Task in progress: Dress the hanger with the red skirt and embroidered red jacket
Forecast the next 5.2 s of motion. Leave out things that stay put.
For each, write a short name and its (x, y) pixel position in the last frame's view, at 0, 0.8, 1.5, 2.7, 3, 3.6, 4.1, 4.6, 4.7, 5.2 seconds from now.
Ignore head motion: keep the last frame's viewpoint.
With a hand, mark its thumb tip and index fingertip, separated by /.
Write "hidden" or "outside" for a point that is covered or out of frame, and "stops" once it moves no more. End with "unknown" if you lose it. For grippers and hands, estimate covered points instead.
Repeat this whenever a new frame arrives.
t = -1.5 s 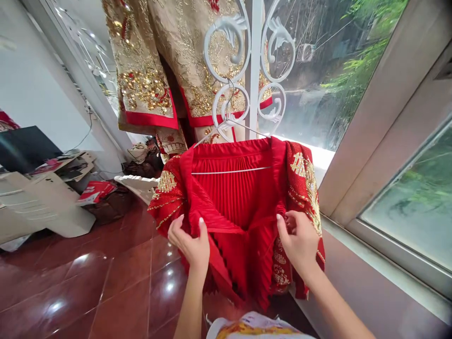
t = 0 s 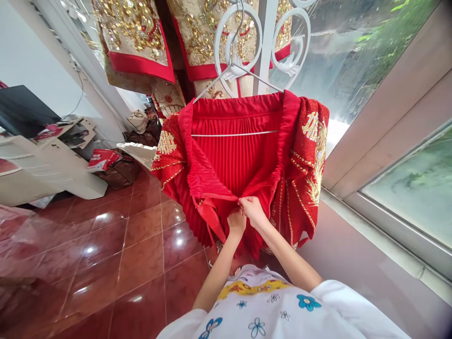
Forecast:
left hand: (241, 211)/(241, 212) (240, 204)/(239, 204) (240, 202)/(242, 202) (244, 203)/(246, 209) (237, 202)/(239, 206) (231, 191)/(224, 187) (230, 192)/(224, 190) (226, 198)/(232, 206) (234, 207)/(239, 215) (223, 280)/(243, 266)
right hand: (240, 200)/(241, 206) (238, 186)/(236, 195) (237, 177)/(237, 188) (239, 184)/(241, 194) (236, 192)/(237, 196) (238, 198)/(238, 204) (237, 196)/(238, 201) (242, 197)/(240, 196) (246, 193)/(244, 193) (248, 190)/(245, 190)

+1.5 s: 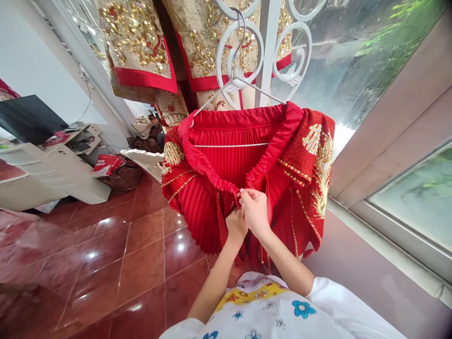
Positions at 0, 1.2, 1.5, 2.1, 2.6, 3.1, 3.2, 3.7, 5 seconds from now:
red pleated skirt with gold panels: (244, 184) (243, 181) (243, 181) (242, 183) (244, 185) (246, 188) (246, 187) (247, 186) (244, 194)
left hand: (243, 211)/(245, 211) (247, 214)/(250, 219) (240, 213)/(242, 216) (233, 201)/(227, 197) (232, 203)/(226, 200) (228, 210)/(235, 218) (236, 219)/(242, 227) (226, 301)/(247, 284) (231, 182)/(229, 182)
right hand: (240, 189)/(240, 199) (242, 194)/(244, 204) (239, 203)/(240, 207) (240, 209)/(241, 215) (240, 208)/(241, 212) (246, 210)/(243, 208) (249, 205)/(247, 204) (251, 202)/(248, 201) (267, 181)/(261, 178)

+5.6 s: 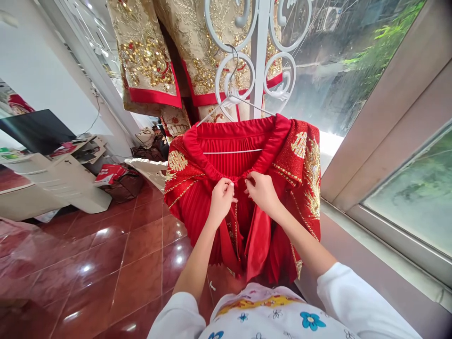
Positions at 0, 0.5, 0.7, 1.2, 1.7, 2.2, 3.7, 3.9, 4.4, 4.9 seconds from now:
left hand: (234, 184)/(234, 188) (212, 152)/(205, 155) (215, 172)/(218, 174) (242, 161)/(241, 162) (244, 170)/(244, 172) (229, 167)/(229, 168) (230, 162)/(226, 161) (229, 163)/(226, 161) (204, 151)/(208, 144) (187, 120)/(188, 118)
right hand: (248, 179)/(244, 183) (275, 162)/(279, 171) (267, 166)/(266, 174) (246, 163)/(239, 161) (248, 165)/(241, 168) (261, 161)/(259, 162) (261, 171)/(278, 182) (262, 169)/(273, 179) (278, 142)/(269, 137) (282, 107)/(277, 106)

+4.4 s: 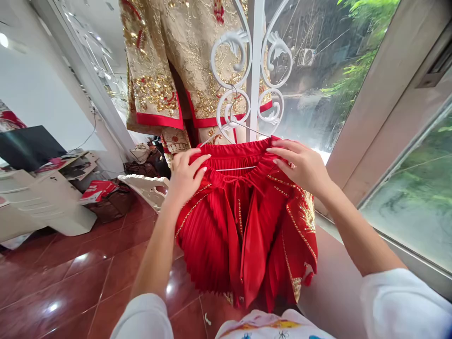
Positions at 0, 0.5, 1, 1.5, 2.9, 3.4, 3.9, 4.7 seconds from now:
left hand: (206, 170)/(209, 163) (190, 141)/(190, 140) (180, 135)/(183, 141) (186, 151)/(187, 155) (272, 215)/(276, 205) unknown
right hand: (274, 162)/(265, 157) (275, 131)/(271, 130) (268, 133)/(267, 132) (296, 134)/(296, 149) (358, 278)/(348, 254) unknown

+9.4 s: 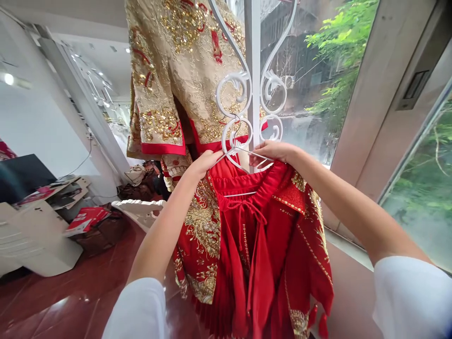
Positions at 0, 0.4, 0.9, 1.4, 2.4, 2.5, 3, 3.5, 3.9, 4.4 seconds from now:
embroidered red jacket: (201, 231) (199, 231) (193, 234) (186, 232) (193, 235) (194, 239) (203, 241) (207, 239) (204, 208) (206, 208)
left hand: (230, 152)/(228, 158) (223, 154)/(229, 159) (209, 163)/(213, 163) (179, 182)/(180, 176) (201, 169)/(198, 169) (254, 153)/(254, 143) (277, 153)/(272, 158) (280, 150)/(272, 154) (320, 151)/(324, 146) (333, 159)/(340, 163)
right hand: (247, 161)/(251, 163) (246, 165)/(248, 173) (247, 160)/(252, 159) (260, 166)/(262, 160) (268, 145)/(277, 154) (266, 141)/(276, 151) unknown

